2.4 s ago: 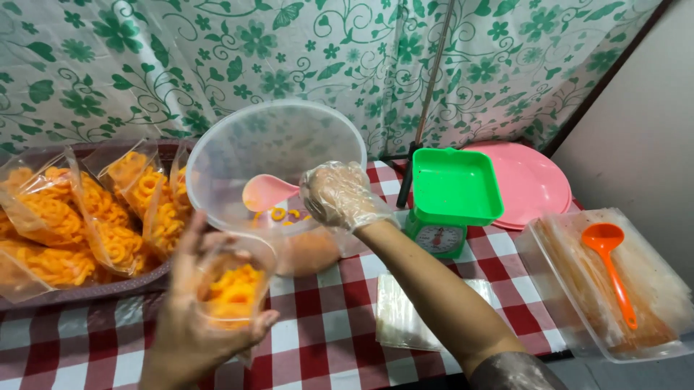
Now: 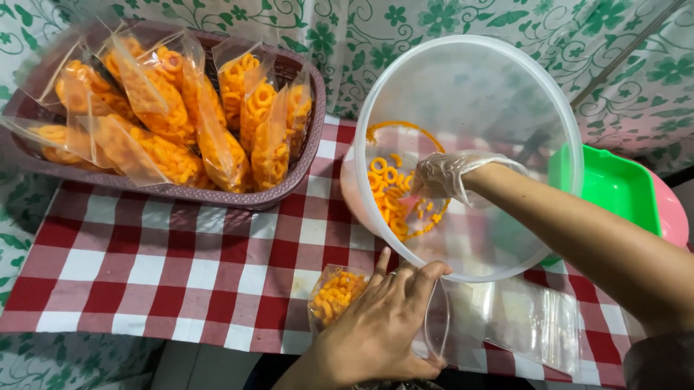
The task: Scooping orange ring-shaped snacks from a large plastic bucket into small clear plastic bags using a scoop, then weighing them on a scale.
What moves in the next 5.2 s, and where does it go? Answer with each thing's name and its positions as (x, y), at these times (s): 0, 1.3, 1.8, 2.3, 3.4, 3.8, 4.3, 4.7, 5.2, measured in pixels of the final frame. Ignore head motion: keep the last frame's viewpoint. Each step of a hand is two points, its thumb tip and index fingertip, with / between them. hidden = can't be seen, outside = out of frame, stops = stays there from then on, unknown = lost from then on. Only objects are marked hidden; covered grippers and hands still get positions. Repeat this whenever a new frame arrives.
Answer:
small clear plastic bag of orange snacks: (349, 301) (399, 251) (395, 259) (349, 212) (360, 211) (350, 200) (362, 206) (360, 206) (358, 211)
pink plastic scoop: (409, 204) (406, 132) (422, 129) (429, 95) (381, 145) (361, 131) (353, 133) (382, 136) (395, 135)
large translucent plastic bucket: (450, 163) (414, 136) (422, 141) stops
left hand: (444, 377)/(447, 268) (441, 280)/(424, 179) (430, 291)/(420, 177) (402, 208)/(316, 110) (392, 184)/(312, 103) (346, 154)/(308, 120) (388, 177)/(312, 115) (392, 169)/(318, 107) (388, 164)/(318, 103)
right hand: (421, 195)/(421, 202) (451, 132)/(437, 123) (466, 135)/(452, 125) (491, 98)/(470, 92) (425, 131)/(404, 127) (431, 108)/(439, 120) (430, 95)/(451, 98) (447, 113)/(464, 131) (458, 115)/(461, 124)

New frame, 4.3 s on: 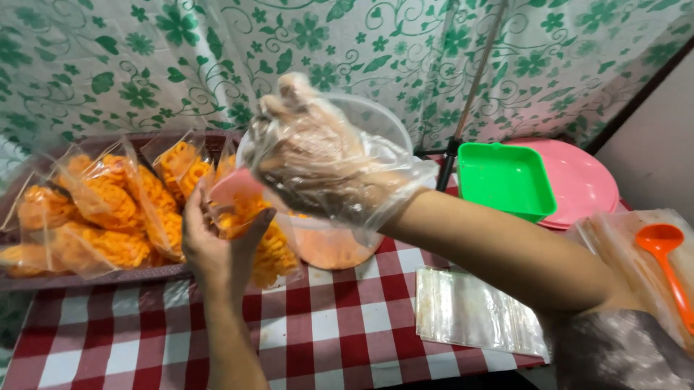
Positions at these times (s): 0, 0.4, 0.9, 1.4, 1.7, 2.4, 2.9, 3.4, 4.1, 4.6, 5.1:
small clear plastic bag of orange snacks: (264, 245) (259, 246) (262, 250) (265, 239) (266, 229) (258, 240) (257, 242) (256, 243) (255, 246) (252, 244) (249, 245)
pink plastic scoop: (239, 188) (249, 187) (258, 184) (263, 180) (260, 182) (265, 195) (272, 197) (275, 199) (280, 208) (282, 196) (281, 196)
left hand: (279, 215)/(202, 183) (277, 209)/(204, 176) (275, 206)/(207, 172) (279, 199)/(203, 169) (300, 204)/(202, 175) (302, 222)/(221, 181) (298, 227)/(222, 180) (298, 229)/(223, 178) (301, 235)/(221, 176) (299, 230)/(219, 171) (299, 229)/(217, 166)
right hand: (295, 144)/(314, 141) (302, 156)/(312, 167) (307, 156)/(313, 161) (306, 165)/(320, 175) (295, 168)/(311, 177) (308, 178)/(327, 190) (317, 178)/(308, 177) (317, 179)/(306, 174) (323, 184)/(306, 184) (323, 169)/(308, 168) (318, 168)/(303, 167)

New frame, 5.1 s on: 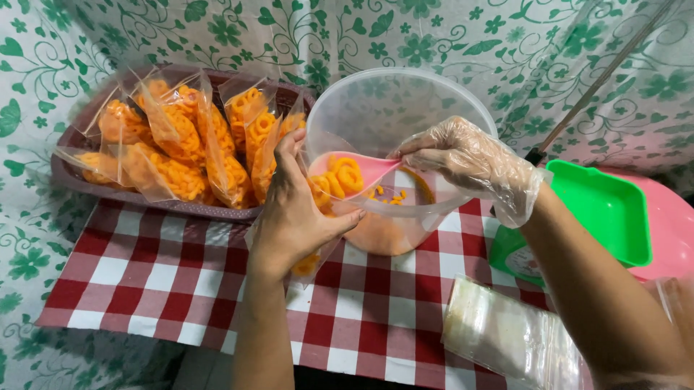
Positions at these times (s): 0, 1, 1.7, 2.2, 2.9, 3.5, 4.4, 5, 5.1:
small clear plastic bag of orange snacks: (313, 217) (321, 211) (334, 206) (339, 196) (316, 193) (282, 191) (365, 267) (457, 278) (441, 276)
pink plastic scoop: (354, 173) (364, 170) (400, 129) (403, 117) (418, 135) hidden hidden hidden hidden
left hand: (365, 214)/(302, 127) (367, 222)/(314, 136) (389, 186)/(352, 91) (396, 175)/(352, 81) (357, 182)/(298, 94) (328, 195)/(229, 114) (401, 274)/(300, 188) (424, 261)/(399, 240) (391, 239)/(394, 214)
right hand: (402, 154)/(383, 148) (436, 174)/(420, 159) (467, 133)/(442, 135) (464, 128)/(443, 128) (460, 127)/(442, 126) (409, 197)/(413, 186) (464, 304)/(458, 222) (489, 304)/(470, 296) (499, 292)/(467, 278)

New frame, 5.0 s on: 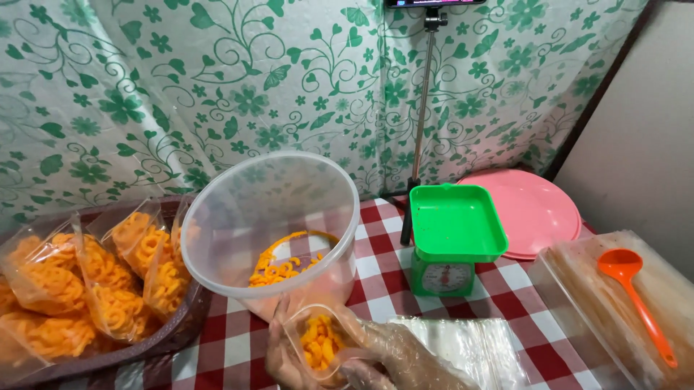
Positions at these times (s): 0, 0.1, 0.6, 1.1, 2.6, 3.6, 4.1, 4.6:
small clear plastic bag of orange snacks: (321, 344) (324, 342) (335, 361) outside outside outside outside outside
left hand: (294, 337)/(261, 327) (275, 322)/(286, 292) (347, 367)/(330, 327) (335, 384)/(329, 370) outside (326, 388)/(327, 381) stops
right hand: (339, 363)/(335, 358) (345, 348)/(331, 340) (359, 345)/(340, 325) (359, 367)/(350, 356) (365, 385)/(360, 381) (364, 380)/outside (361, 372)/(361, 387) (364, 368)/(366, 382)

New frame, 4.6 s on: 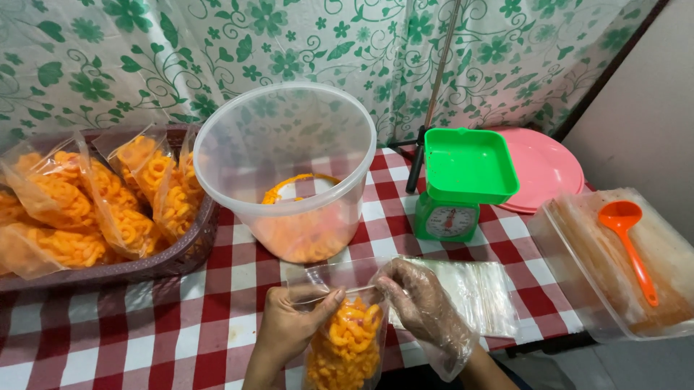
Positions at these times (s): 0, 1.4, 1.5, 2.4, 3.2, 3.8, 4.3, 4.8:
small clear plastic bag of orange snacks: (346, 334) (342, 337) (342, 337) (340, 333) (326, 334) (328, 334) (330, 337) (327, 341)
left hand: (344, 297)/(343, 297) (339, 301)/(339, 294) (339, 301)/(339, 294) (340, 299)/(340, 294) (332, 313)/(333, 302) (332, 314)/(332, 302) (332, 314)/(335, 304) (340, 323)/(341, 313)
right hand: (379, 279)/(379, 293) (370, 293)/(370, 300) (370, 291)/(370, 298) (371, 290)/(369, 296) (366, 291)/(372, 301) (354, 304)/(360, 299) (358, 297)/(360, 297) (354, 311)/(359, 306)

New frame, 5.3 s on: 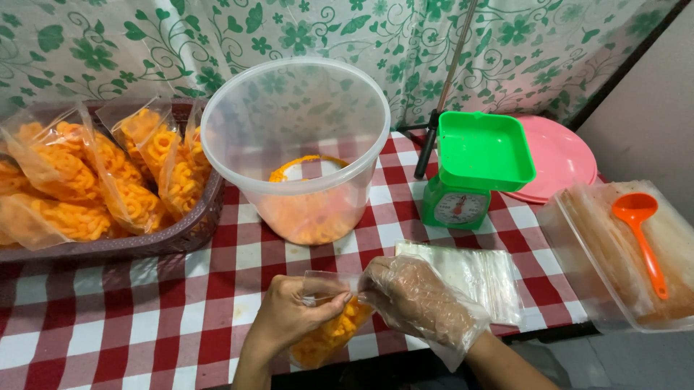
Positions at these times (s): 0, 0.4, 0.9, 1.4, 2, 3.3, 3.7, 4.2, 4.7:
small clear plastic bag of orange snacks: (332, 323) (333, 321) (341, 293) (340, 304) (342, 302) (346, 295) (348, 290) stops
left hand: (347, 302)/(348, 292) (348, 300)/(348, 290) (333, 288)/(331, 271) (329, 287)/(331, 278) (331, 283)/(333, 275) (332, 278)/(336, 267) (324, 281)/(325, 269) (322, 279)/(321, 271) (325, 274)/(324, 263)
right hand: (362, 291)/(367, 292) (362, 284)/(367, 289) (365, 276)/(373, 273) (365, 270)/(370, 268) (364, 267)/(371, 268) (371, 266)/(378, 262) (373, 260)/(380, 258) (374, 260)/(381, 257) (375, 256)/(378, 252)

